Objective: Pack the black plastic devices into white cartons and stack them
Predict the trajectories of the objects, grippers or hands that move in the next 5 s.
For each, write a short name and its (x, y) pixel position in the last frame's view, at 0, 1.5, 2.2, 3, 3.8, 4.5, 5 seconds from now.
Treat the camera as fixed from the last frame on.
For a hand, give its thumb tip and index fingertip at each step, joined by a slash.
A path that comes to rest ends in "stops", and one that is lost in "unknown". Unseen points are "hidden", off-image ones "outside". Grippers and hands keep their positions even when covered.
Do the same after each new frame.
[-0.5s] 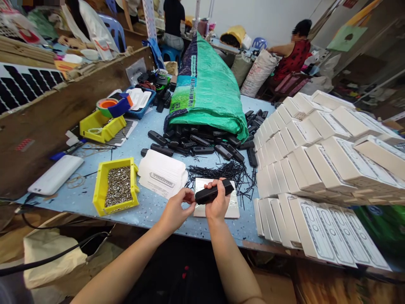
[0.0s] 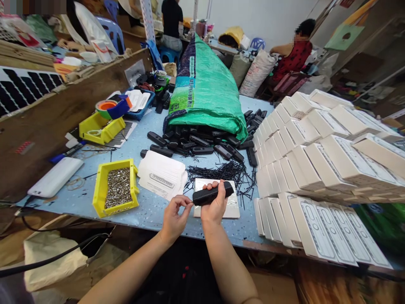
black plastic device: (212, 193) (212, 210) (198, 205) (235, 201) (221, 195) (220, 194) (214, 198)
yellow bin of metal parts: (117, 187) (117, 187) (126, 187) (124, 189) stops
left hand: (191, 204)/(185, 205) (126, 193)/(130, 194) (137, 194)/(142, 194) (185, 201)/(183, 201) (200, 201)/(193, 199) (200, 199)/(193, 199) (194, 207)/(190, 209)
right hand: (221, 182)/(221, 183) (210, 196)/(213, 196) (193, 190)/(195, 189) (239, 189)/(237, 191) (235, 186)/(231, 185) (236, 184)/(231, 184) (224, 186)/(223, 187)

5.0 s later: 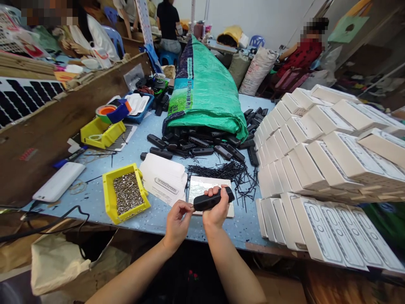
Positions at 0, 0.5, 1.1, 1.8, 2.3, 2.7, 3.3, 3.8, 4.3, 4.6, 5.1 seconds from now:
black plastic device: (213, 199) (216, 196) (224, 195) (222, 193) (222, 191) (222, 191) (222, 191) (222, 191) (222, 191) (222, 191) (222, 196)
white carton: (164, 178) (164, 178) (166, 179) (164, 185) (177, 210) (180, 221) (209, 240) (208, 271) (191, 270) (196, 266) (170, 223)
left hand: (193, 209)/(190, 211) (196, 207)/(200, 208) (159, 196)/(170, 185) (157, 198)/(164, 190) (188, 219)/(192, 202) (179, 243)/(187, 206) (206, 260)/(215, 236) (215, 278)/(208, 235) (199, 285)/(198, 225) (204, 285)/(207, 224) (161, 204)/(163, 191)
right hand: (223, 187)/(222, 188) (226, 183)/(224, 186) (217, 187)/(220, 185) (222, 184)/(223, 179) (186, 207)/(188, 195) (182, 227)/(185, 221) (227, 225)/(209, 211) (231, 295)/(214, 259) (204, 271)/(197, 251) (210, 268)/(203, 249) (224, 203)/(217, 196)

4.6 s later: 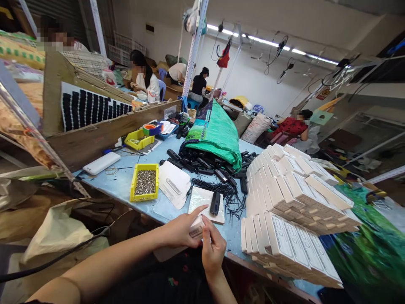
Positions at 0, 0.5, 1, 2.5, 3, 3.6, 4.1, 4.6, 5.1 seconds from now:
black plastic device: hidden hidden hidden hidden hidden hidden (209, 171) (213, 183) (213, 189)
white carton: (193, 229) (176, 207) (195, 199) (191, 202) (344, 252) (326, 243) stops
left hand: (196, 243)/(205, 205) (176, 188)/(176, 184) (196, 207)/(193, 196) (199, 204)/(192, 186) unknown
right hand: (203, 229)/(200, 217) (217, 206)/(212, 199) (204, 201)/(210, 190) (188, 209)/(197, 192) (336, 253)/(349, 252) (218, 187)/(217, 184) (210, 176)/(211, 170) (216, 181)/(217, 182) (214, 189)/(215, 190)

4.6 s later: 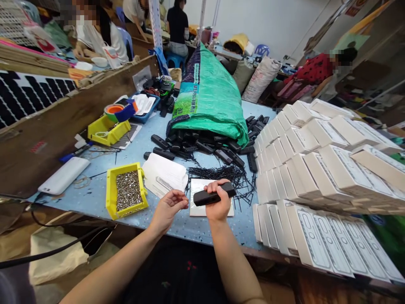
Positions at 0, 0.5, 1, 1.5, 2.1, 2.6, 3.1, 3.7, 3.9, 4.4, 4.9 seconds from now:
black plastic device: (214, 194) (215, 199) (218, 200) (224, 199) (224, 199) (224, 199) (219, 198) (198, 217) (187, 212) hidden hidden
white carton: (165, 177) (165, 177) (166, 179) (176, 197) (182, 211) (189, 213) (178, 209) (194, 217) (186, 211) (193, 207) (191, 208)
left hand: (188, 202)/(183, 196) (186, 206)/(184, 195) (159, 197)/(170, 185) (177, 202)/(184, 199) (182, 236)/(185, 196) (197, 222)/(190, 184) (174, 190)/(174, 182) (191, 225)/(187, 199) (189, 219)/(184, 199) (192, 217)/(191, 191) (194, 214)/(189, 186)
right hand: (218, 187)/(220, 185) (216, 194)/(218, 194) (218, 189)/(223, 183) (207, 199)/(208, 188) (181, 222)/(185, 221) (197, 216)/(188, 202) (223, 208)/(212, 201) (208, 213)/(208, 199) (235, 199)/(234, 200) (201, 206)/(201, 203) (195, 204)/(190, 198)

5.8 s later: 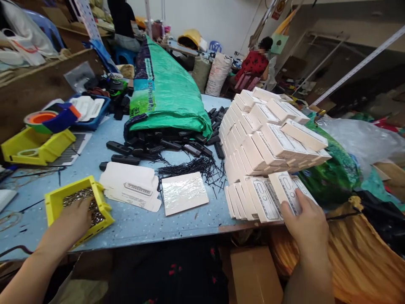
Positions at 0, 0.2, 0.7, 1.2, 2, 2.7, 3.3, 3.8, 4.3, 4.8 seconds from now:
black plastic device: hidden hidden (180, 152) (179, 186) (185, 191) (187, 186) (187, 190) (174, 195) (166, 208) (167, 203)
white carton: (130, 184) (130, 184) (130, 184) (130, 184) (139, 195) (150, 211) (145, 220) (146, 202) (165, 210) (163, 206)
white carton: hidden hidden hidden hidden (141, 175) (154, 173) stops
left hand: (91, 204)/(95, 201) (91, 207)/(94, 212) (102, 206)/(102, 205) (163, 200)/(156, 198) (132, 204)/(145, 193) (153, 222)/(157, 211) (150, 200)/(141, 185) (142, 197)/(150, 195) (168, 221)/(164, 199) (167, 217)/(160, 193)
right hand: (287, 202)/(296, 188) (223, 177)/(222, 167) (189, 159)/(189, 153) (185, 175)/(186, 177) (183, 185)/(184, 178) (166, 198)/(161, 192) (187, 200)/(173, 193) (173, 202)/(184, 188) (202, 188)/(199, 185) (177, 199)/(175, 193)

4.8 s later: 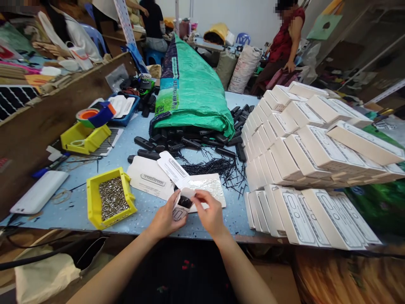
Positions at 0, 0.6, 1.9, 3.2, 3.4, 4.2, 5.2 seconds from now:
black plastic device: hidden hidden (207, 164) (210, 196) (208, 198) (210, 190) (210, 190)
white carton: (182, 205) (178, 206) (320, 221) stops
white carton: (174, 169) (174, 169) (174, 169) (174, 169) (174, 169) (174, 187) (174, 211)
left hand: (183, 215)/(178, 191) (186, 212)/(177, 184) (137, 197)/(135, 196) (191, 204)/(181, 203) (190, 208)/(184, 207) (176, 189)/(177, 183) (186, 215)/(178, 180)
right hand: (196, 200)/(193, 194) (184, 204)/(177, 197) (210, 168)/(212, 163) (219, 185)/(219, 187) (215, 186)/(216, 189) (194, 192)/(195, 179) (184, 206)/(175, 196)

